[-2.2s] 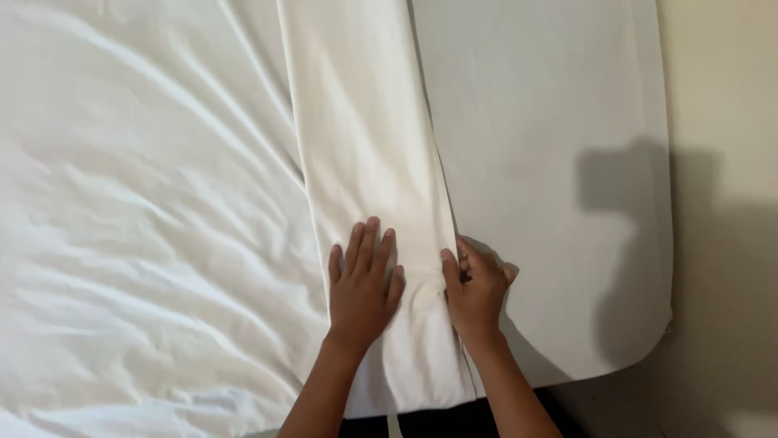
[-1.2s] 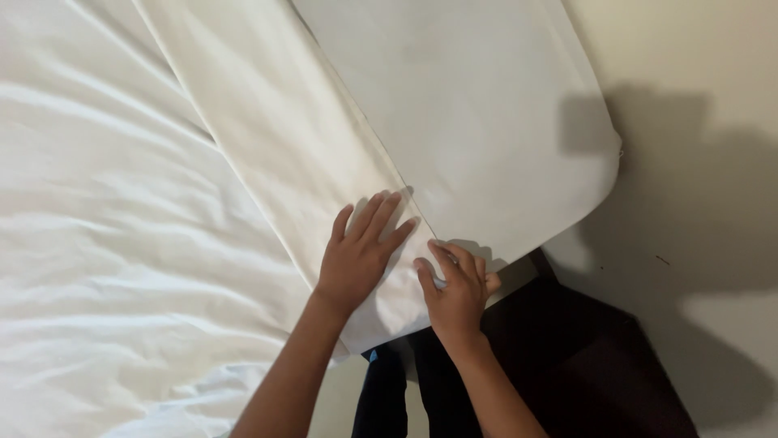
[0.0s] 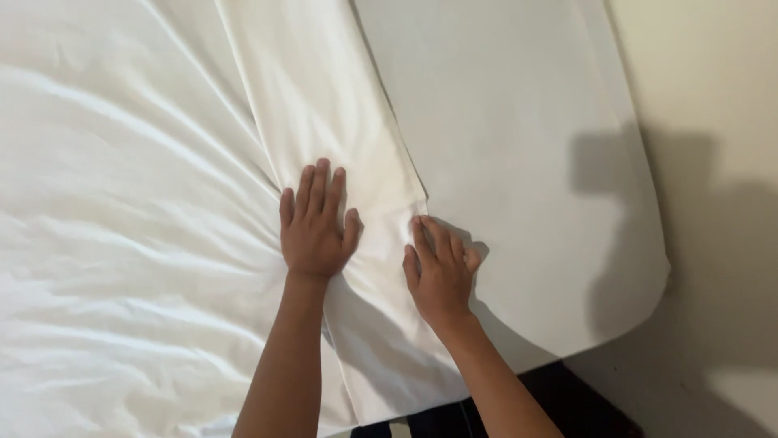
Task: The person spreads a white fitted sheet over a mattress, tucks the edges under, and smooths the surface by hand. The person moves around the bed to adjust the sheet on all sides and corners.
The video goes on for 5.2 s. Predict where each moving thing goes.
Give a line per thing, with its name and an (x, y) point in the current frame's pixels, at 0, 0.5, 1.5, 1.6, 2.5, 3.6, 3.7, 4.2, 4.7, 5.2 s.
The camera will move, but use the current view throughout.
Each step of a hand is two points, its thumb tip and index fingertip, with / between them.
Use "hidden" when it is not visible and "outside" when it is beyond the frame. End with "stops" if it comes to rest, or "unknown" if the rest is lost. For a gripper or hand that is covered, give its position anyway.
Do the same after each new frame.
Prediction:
white bed sheet with folded edge: (231, 213) (211, 241) (220, 204) (222, 203) (205, 194) (224, 186) (225, 186) (233, 185) (232, 180) (232, 170)
left hand: (352, 212)/(338, 169) (349, 261)/(340, 224) (349, 268)/(348, 248) (349, 268)/(348, 246) (358, 269)/(353, 242) (371, 258)/(363, 226) (372, 255)/(365, 224) (375, 264)/(367, 232) (378, 280)/(373, 245) (379, 280)/(378, 248)
right hand: (409, 250)/(415, 222) (390, 207)/(404, 177) (394, 195)/(399, 196) (387, 201)/(404, 187) (382, 235)/(402, 223) (404, 221)/(410, 233) (410, 216)/(412, 234) (410, 244)/(426, 244) (420, 235)/(435, 227) (436, 256)/(436, 272)

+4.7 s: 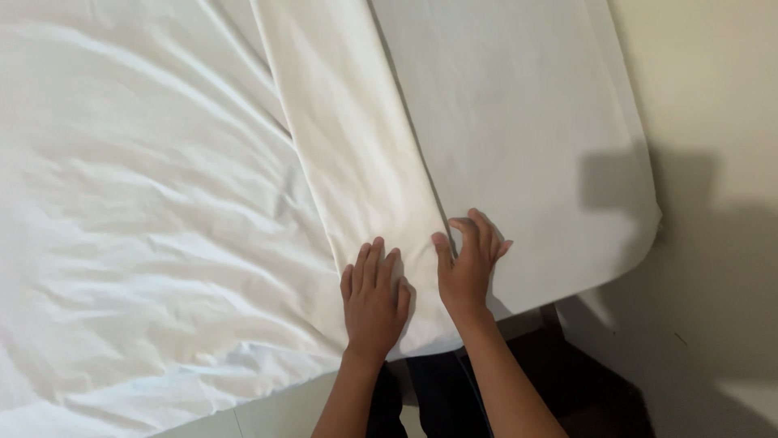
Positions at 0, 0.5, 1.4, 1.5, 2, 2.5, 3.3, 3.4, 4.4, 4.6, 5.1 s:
white bed sheet with folded edge: (243, 195) (241, 184) (248, 174) (246, 169) (246, 176) (220, 163) (249, 197) (247, 206) (204, 238) (215, 251) (215, 253)
left hand: (401, 283)/(393, 250) (402, 283)/(398, 253) (402, 278)/(399, 252) (403, 276)/(400, 250) (367, 270)/(357, 243) (368, 269)/(366, 238) (374, 233)/(363, 206) (383, 233)/(370, 208) (431, 249)/(403, 234) (439, 246)/(412, 227) (437, 242)/(416, 230)
right hand: (436, 236)/(450, 227) (451, 254)/(451, 269) (457, 249)/(457, 252) (464, 246)/(460, 258) (441, 237)/(455, 204) (436, 247)/(447, 203) (451, 198)/(448, 177) (458, 197)/(450, 180) (426, 215)/(400, 219) (435, 212)/(409, 216) (432, 226)/(418, 222)

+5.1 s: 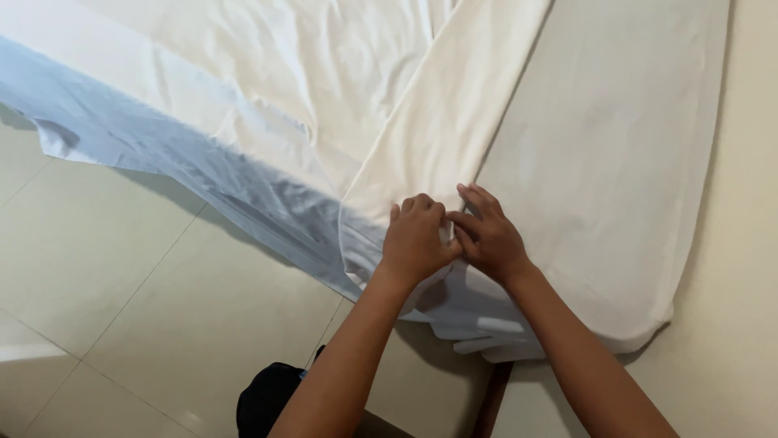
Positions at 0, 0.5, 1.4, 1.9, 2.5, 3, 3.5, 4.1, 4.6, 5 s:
white bed sheet with folded edge: (292, 103) (292, 107) (315, 98) (314, 90) (305, 88) (302, 86) (327, 87) (326, 108) stops
left hand: (453, 241)/(442, 220) (458, 240)/(439, 224) (448, 223)/(453, 187) (450, 223)/(454, 188) (446, 222)/(453, 189) (446, 222)/(452, 188) (451, 225)/(461, 190) (449, 229)/(457, 206) (465, 271)/(453, 265) (456, 260)/(452, 270)
right hand: (458, 227)/(449, 214) (465, 218)/(462, 201) (467, 218)/(469, 199) (461, 238)/(478, 228) (453, 248)/(460, 254) (448, 250)/(460, 249) (451, 253)/(476, 236) (475, 266)/(460, 247) (475, 260)/(475, 253) (475, 261)/(463, 250)

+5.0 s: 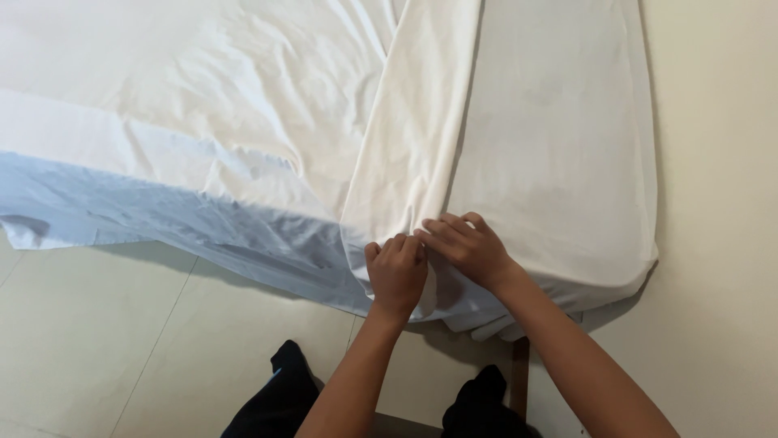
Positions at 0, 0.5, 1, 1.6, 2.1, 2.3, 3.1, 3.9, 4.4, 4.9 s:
white bed sheet with folded edge: (261, 122) (254, 123) (265, 106) (287, 115) (294, 111) (284, 110) (276, 104) (308, 89) stops
left hand: (419, 242)/(416, 252) (415, 249)/(414, 254) (403, 258)/(407, 256) (422, 270)/(414, 252) (399, 268)/(406, 252) (407, 288)/(417, 276) (375, 184)/(377, 166) (370, 184)/(367, 159) stops
right hand: (435, 238)/(421, 230) (437, 227)/(433, 230) (434, 235)/(433, 241) (428, 250)/(425, 247) (433, 247)/(429, 248) (437, 258)/(428, 247) (467, 209)/(452, 188) (466, 215)/(450, 201) (465, 206)/(459, 204) (461, 208)/(462, 210)

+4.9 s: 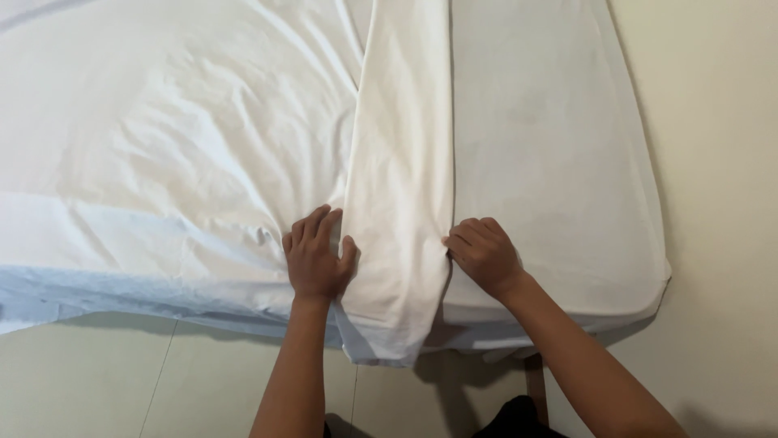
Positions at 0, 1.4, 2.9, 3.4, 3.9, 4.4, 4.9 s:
white bed sheet with folded edge: (255, 152) (218, 177) (218, 171) (224, 165) (234, 161) (264, 168) (267, 165)
left hand: (349, 241)/(339, 214) (315, 272)/(302, 252) (296, 277)/(293, 288) (305, 277)/(300, 283) (371, 246)/(362, 218) stops
right hand: (448, 240)/(450, 244) (404, 240)/(396, 215) (407, 242)/(399, 218) (409, 245)/(403, 221) (405, 248)/(403, 227) (461, 277)/(436, 261) (432, 314)/(415, 302)

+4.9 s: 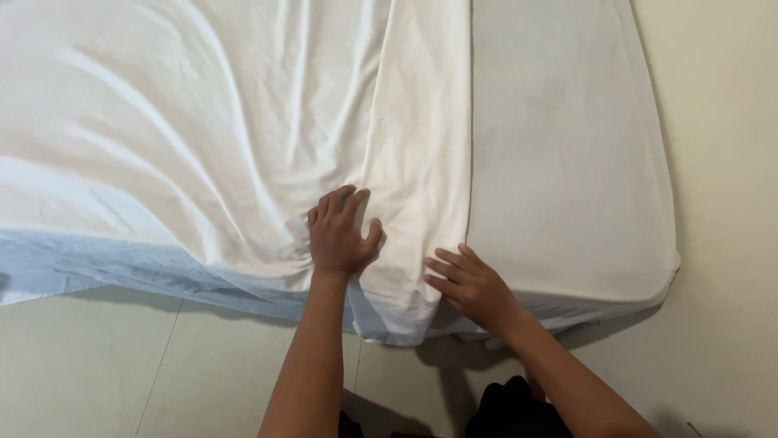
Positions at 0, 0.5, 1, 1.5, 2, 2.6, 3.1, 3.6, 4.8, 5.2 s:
white bed sheet with folded edge: (261, 146) (261, 146) (259, 139) (256, 143) (250, 151) (253, 149) (254, 149) (253, 151) (253, 151) (242, 155)
left hand: (374, 223)/(366, 193) (374, 222)/(366, 192) (375, 218)/(367, 191) (373, 218)/(364, 191) (371, 221)/(361, 194) (370, 220)/(359, 193) (367, 220)/(358, 193) (368, 218)/(358, 191) (366, 219)/(355, 192) (364, 222)/(350, 193)
right hand: (444, 287)/(427, 276) (412, 321)/(423, 305) (446, 285)/(435, 270) (458, 282)/(443, 274) (451, 295)/(435, 287) (458, 245)/(461, 226) (439, 268)/(444, 244) (444, 273)/(441, 255) (445, 223)/(468, 193) (445, 200)/(455, 193)

